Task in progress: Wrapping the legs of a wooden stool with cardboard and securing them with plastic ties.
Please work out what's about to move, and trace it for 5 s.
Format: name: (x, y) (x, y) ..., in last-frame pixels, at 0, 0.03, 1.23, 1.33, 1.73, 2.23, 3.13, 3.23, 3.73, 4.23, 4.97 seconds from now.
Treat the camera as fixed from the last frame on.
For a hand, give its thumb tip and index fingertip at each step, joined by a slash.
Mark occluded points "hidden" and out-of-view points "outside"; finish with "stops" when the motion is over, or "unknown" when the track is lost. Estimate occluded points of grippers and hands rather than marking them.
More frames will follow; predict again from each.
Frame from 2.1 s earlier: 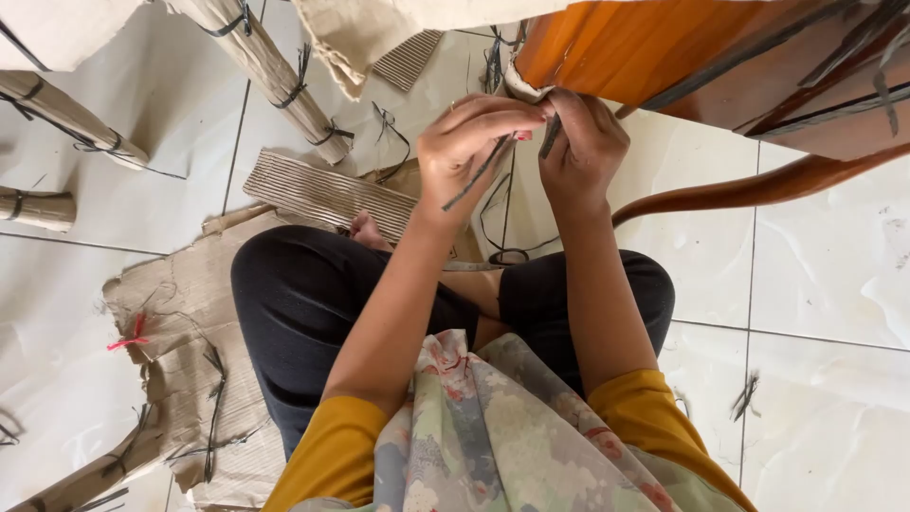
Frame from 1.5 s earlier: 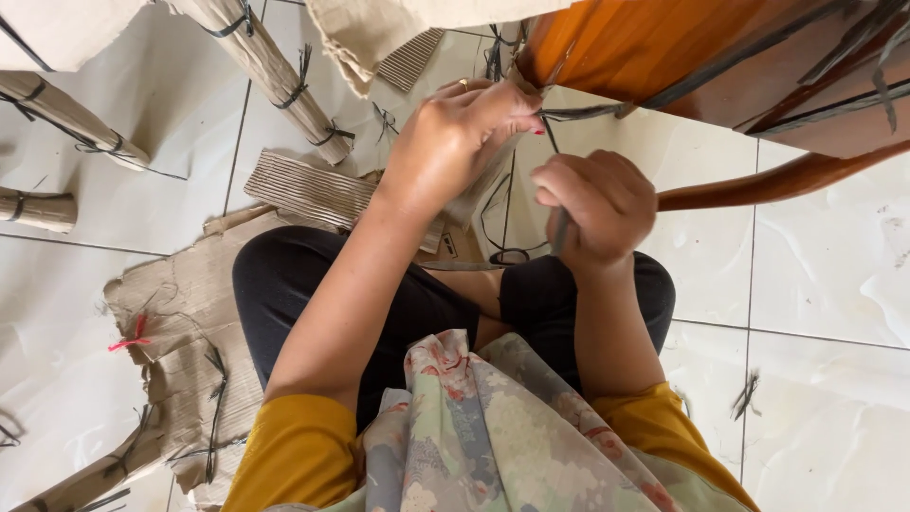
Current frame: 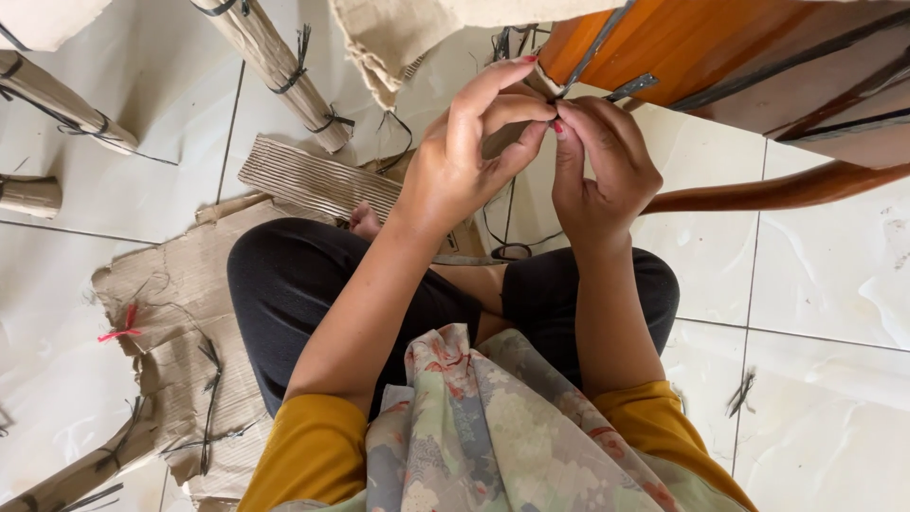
black plastic tie: (557, 100) (558, 99) (544, 112) (538, 112) (536, 107) stops
black plastic tie: hidden hidden hidden hidden hidden hidden (480, 202) (480, 202) (480, 219) (551, 153) (516, 164)
left hand: (542, 131)/(513, 64) (542, 132)/(514, 63) (528, 130)/(475, 93) (522, 134)/(480, 107) (495, 119)/(458, 113) (490, 113)/(448, 116) (404, 217)/(405, 201) (412, 226)/(416, 212) (432, 244)/(431, 222) (499, 188)/(486, 139) (516, 134)/(500, 104)
right hand: (556, 122)/(562, 106) (554, 124)/(561, 106) (541, 131)/(552, 120) (541, 133)/(550, 123) (565, 119)/(562, 117) (589, 113)/(581, 115) (524, 240)/(521, 230) (504, 252)/(505, 246) (476, 234)/(484, 233) (555, 167)/(552, 165) (516, 143)/(525, 118)

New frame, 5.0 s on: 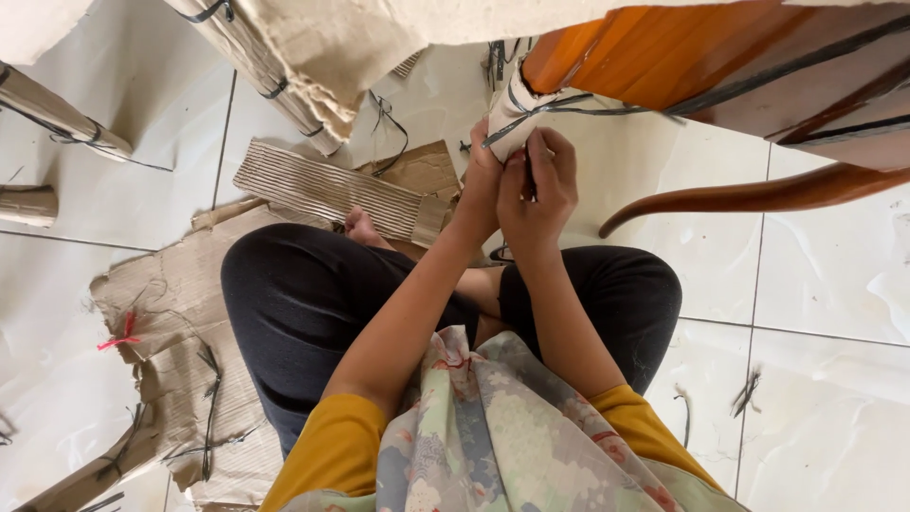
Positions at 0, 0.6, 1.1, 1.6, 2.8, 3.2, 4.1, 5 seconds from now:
black plastic tie: (523, 171) (503, 209) (458, 174) (457, 172) (469, 142) (491, 145) (518, 173) (529, 166)
left hand: (523, 140)/(507, 111) (468, 110)/(516, 82) (473, 120)/(482, 128) (492, 146)/(485, 128) (465, 137)/(480, 138) (504, 159)/(507, 160) (530, 208)/(535, 199) (542, 174)/(529, 167)
right hand: (523, 150)/(531, 125) (495, 157)/(505, 132) (494, 151)/(504, 134) (496, 146)/(506, 122) (498, 149)/(510, 120) (504, 136)/(535, 116) (533, 161)/(529, 181) (522, 206)/(520, 227)

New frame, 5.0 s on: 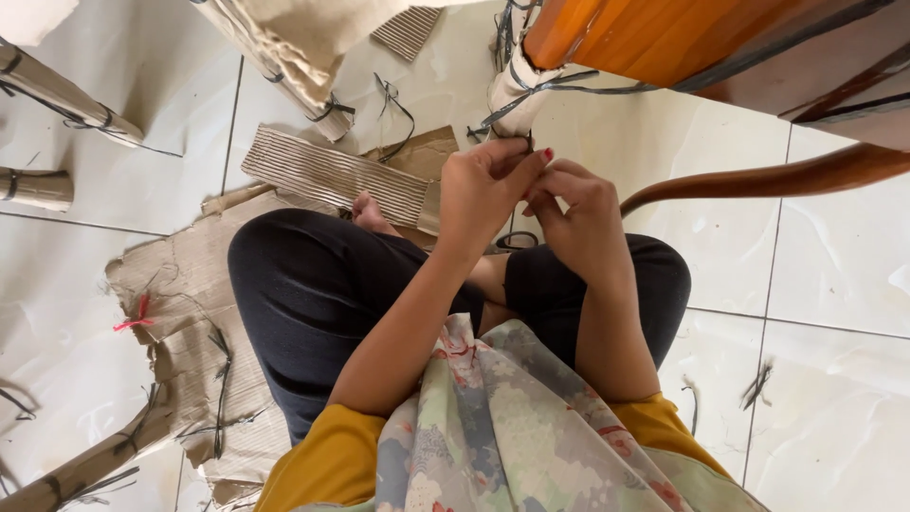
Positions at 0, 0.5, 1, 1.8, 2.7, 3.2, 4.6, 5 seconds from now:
black plastic tie: (529, 148) (519, 159) (520, 159) (510, 155) (519, 158) (521, 159) (514, 156) (518, 164)
left hand: (543, 156)/(531, 150) (515, 150)/(510, 147) (520, 163)/(520, 154) (521, 171)/(520, 167) (524, 174)/(524, 168) (525, 171)/(525, 168) (526, 179)/(526, 175) (530, 181)/(529, 178)
right hand: (523, 191)/(521, 212) (553, 186)/(551, 181) (547, 138)/(554, 144) (535, 145)/(509, 147) (513, 146)/(527, 164) (562, 145)/(552, 146) (510, 168)/(504, 148) (534, 162)/(527, 171)

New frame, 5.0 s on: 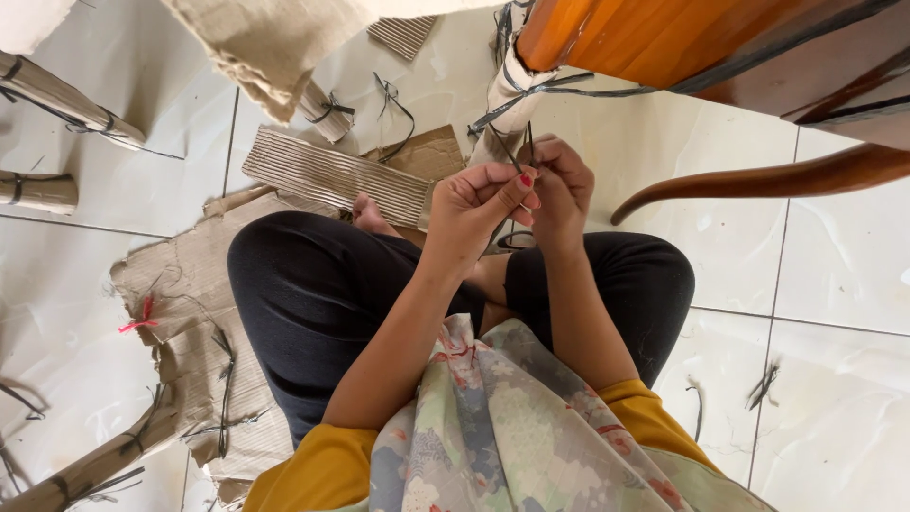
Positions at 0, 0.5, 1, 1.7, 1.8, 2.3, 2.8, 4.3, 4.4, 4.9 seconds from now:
black plastic tie: (520, 162) (524, 181) (506, 139) (515, 134) (514, 135) (520, 135) (523, 141) (512, 150) stops
left hand: (531, 180)/(531, 176) (509, 186)/(521, 195) (440, 135)/(452, 151) (440, 131)/(456, 151) (442, 130)/(458, 152) (500, 133)/(492, 131) (507, 148)/(507, 150) (509, 153)/(502, 142) (507, 151)/(500, 140) (517, 149)/(506, 139)
right hand: (536, 160)/(530, 169) (564, 198)/(568, 216) (557, 157)/(565, 194) (536, 131)/(554, 159) (529, 137)/(551, 163) (551, 130)/(544, 145) (576, 164)/(574, 178) (526, 158)/(523, 160) stops

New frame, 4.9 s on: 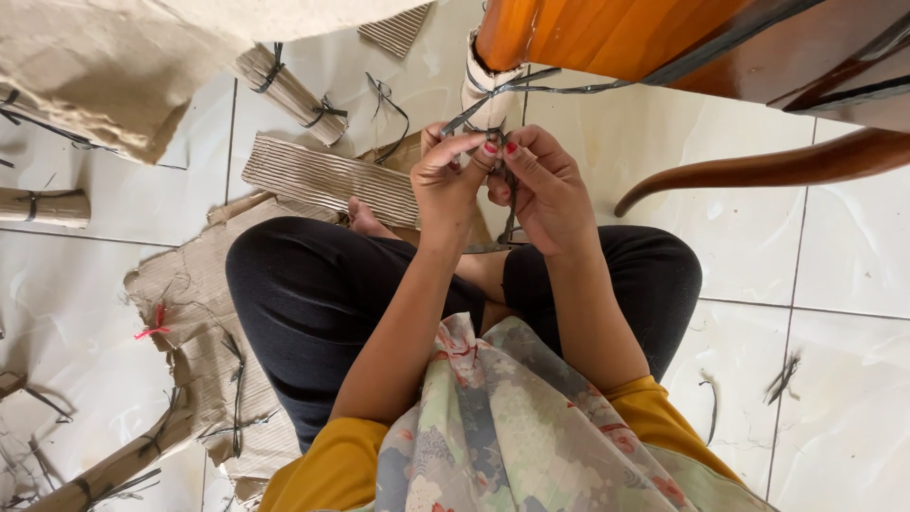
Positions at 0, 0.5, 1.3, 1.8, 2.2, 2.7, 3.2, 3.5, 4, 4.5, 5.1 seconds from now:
left hand: (502, 142)/(490, 132) (503, 144)/(494, 136) (495, 142)/(491, 144) (492, 150)/(496, 164) (492, 148)/(496, 166) (495, 151)/(498, 155) (488, 150)/(489, 151) (485, 153)/(483, 149) (490, 147)/(493, 136) (485, 148)/(487, 147) (450, 156)/(457, 151)
right hand: (515, 148)/(514, 149) (515, 155)/(515, 158) (502, 149)/(509, 154) (512, 143)/(513, 144) (505, 146)/(500, 146) (507, 140)/(502, 145) (513, 143)/(501, 139) (514, 146)/(499, 142) (508, 152)/(492, 137) (499, 152)/(491, 133) (529, 133)/(523, 125)

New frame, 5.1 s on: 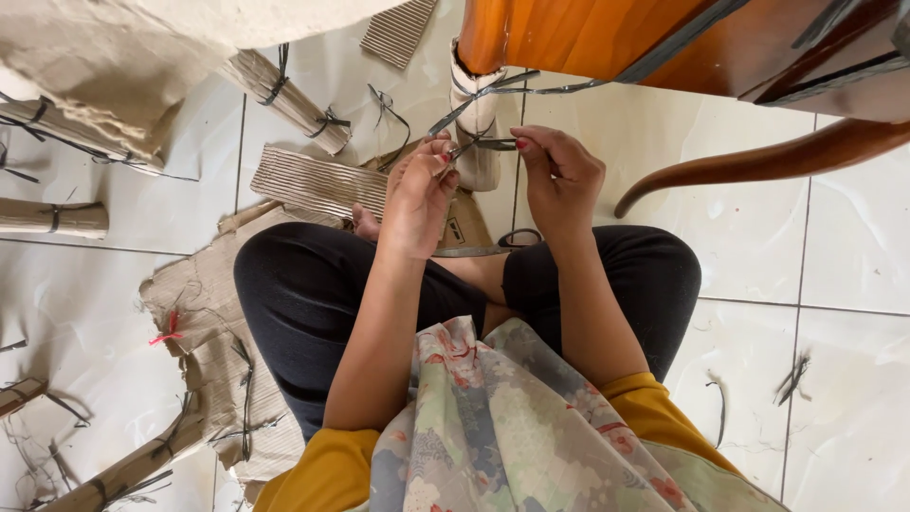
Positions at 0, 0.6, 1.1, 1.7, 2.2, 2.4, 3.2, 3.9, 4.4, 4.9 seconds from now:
black plastic tie: (479, 142) (478, 137) (488, 135) (549, 106) stops
left hand: (444, 159)/(450, 154) (452, 167)/(452, 141) (435, 153)/(453, 132) (475, 278)/(480, 261) (352, 295)/(356, 295) (290, 351)/(291, 350) (348, 369)/(352, 379) (520, 391)/(523, 426) outside outside
right hand: (522, 135)/(516, 127) (525, 118)/(509, 130) (549, 125)/(537, 120) (492, 227)/(498, 220) (391, 220)/(386, 220) (260, 318)/(252, 316) (335, 322)/(328, 320) (507, 369)/(504, 365) (553, 387)/(561, 379) (592, 402)/(597, 395)

